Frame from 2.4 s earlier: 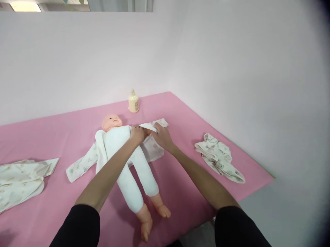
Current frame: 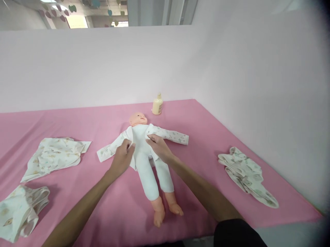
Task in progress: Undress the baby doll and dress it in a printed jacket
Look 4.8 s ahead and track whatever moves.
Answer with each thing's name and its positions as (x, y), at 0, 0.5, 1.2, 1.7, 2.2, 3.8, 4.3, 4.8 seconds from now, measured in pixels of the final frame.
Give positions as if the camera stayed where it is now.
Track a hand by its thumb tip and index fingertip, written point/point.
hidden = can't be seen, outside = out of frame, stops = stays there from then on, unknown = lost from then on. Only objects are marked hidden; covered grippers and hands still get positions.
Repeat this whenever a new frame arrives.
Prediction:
baby doll: (147, 152) (147, 152) (147, 152) (147, 152) (147, 152) (135, 159) stops
white printed baby jacket: (148, 141) (146, 144) (147, 145) (144, 147) (143, 146) (135, 148) stops
left hand: (133, 144)/(130, 150) (133, 132)/(127, 132) (142, 119)/(142, 118) (140, 119)/(140, 117) (128, 131)/(128, 132) (124, 142)/(122, 144) (124, 143)/(123, 144) (124, 131)/(121, 134)
right hand: (147, 139)/(149, 142) (150, 126)/(156, 131) (140, 122)/(143, 123) (135, 123)/(138, 124) (154, 129)/(154, 131) (141, 137)/(140, 139) (141, 139)/(141, 143) (139, 127)/(143, 132)

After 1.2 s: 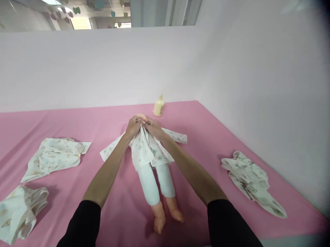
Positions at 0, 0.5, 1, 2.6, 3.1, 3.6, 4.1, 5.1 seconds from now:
baby doll: (151, 156) (151, 156) (151, 156) (136, 161) stops
white printed baby jacket: (147, 147) (145, 150) (144, 148) (136, 150) stops
left hand: (143, 121)/(143, 119) (142, 121)/(141, 119) (129, 132)/(128, 134) (124, 143)/(123, 146) (124, 144)/(123, 145) (125, 133)/(121, 135) (137, 130)/(137, 133) (134, 131)/(137, 131)
right hand: (142, 124)/(144, 125) (136, 125)/(140, 125) (155, 131)/(156, 133) (142, 139)/(141, 141) (142, 141)/(142, 145) (140, 129)/(144, 134) (137, 124)/(139, 125) (137, 129)/(139, 129)

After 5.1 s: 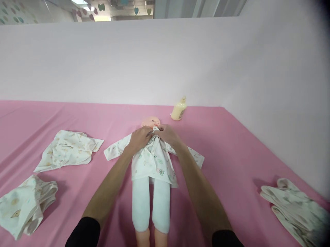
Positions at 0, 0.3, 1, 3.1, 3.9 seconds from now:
left hand: (152, 134)/(155, 134) (154, 130)/(153, 133) (150, 128)/(147, 135) (152, 130)/(153, 136) (152, 130)/(152, 136)

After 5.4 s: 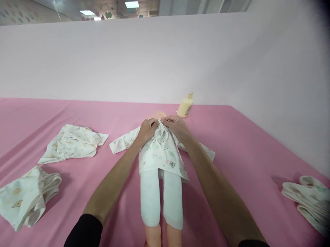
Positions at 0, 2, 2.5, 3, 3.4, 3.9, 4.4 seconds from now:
right hand: (161, 121)/(160, 121) (166, 124)/(168, 126) (167, 126)/(169, 127) (164, 136)/(170, 135) (164, 134)/(171, 135) (165, 131)/(167, 129) (167, 129)/(166, 128)

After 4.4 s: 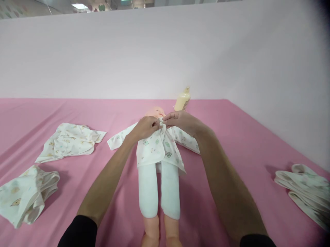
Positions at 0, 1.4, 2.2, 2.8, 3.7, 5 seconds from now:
left hand: (160, 126)/(153, 128) (159, 123)/(154, 129) (160, 123)/(157, 127) (156, 117)/(155, 124) (156, 119)/(155, 123) (155, 125)/(154, 127)
right hand: (163, 124)/(162, 122) (164, 123)/(163, 123) (158, 120)/(160, 121) (159, 120)/(160, 121) (158, 122)/(159, 120) (158, 138)/(168, 136)

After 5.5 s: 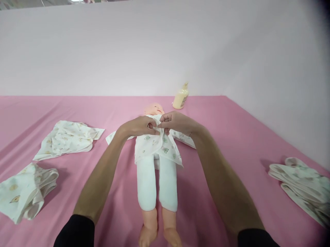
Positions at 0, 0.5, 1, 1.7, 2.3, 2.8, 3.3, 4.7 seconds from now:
left hand: (159, 134)/(156, 133) (159, 130)/(152, 133) (154, 129)/(152, 133) (154, 127)/(157, 130) (155, 127)/(157, 129) stops
right hand: (158, 128)/(165, 128) (158, 127)/(162, 127) (160, 124)/(163, 127) (161, 122)/(164, 126) stops

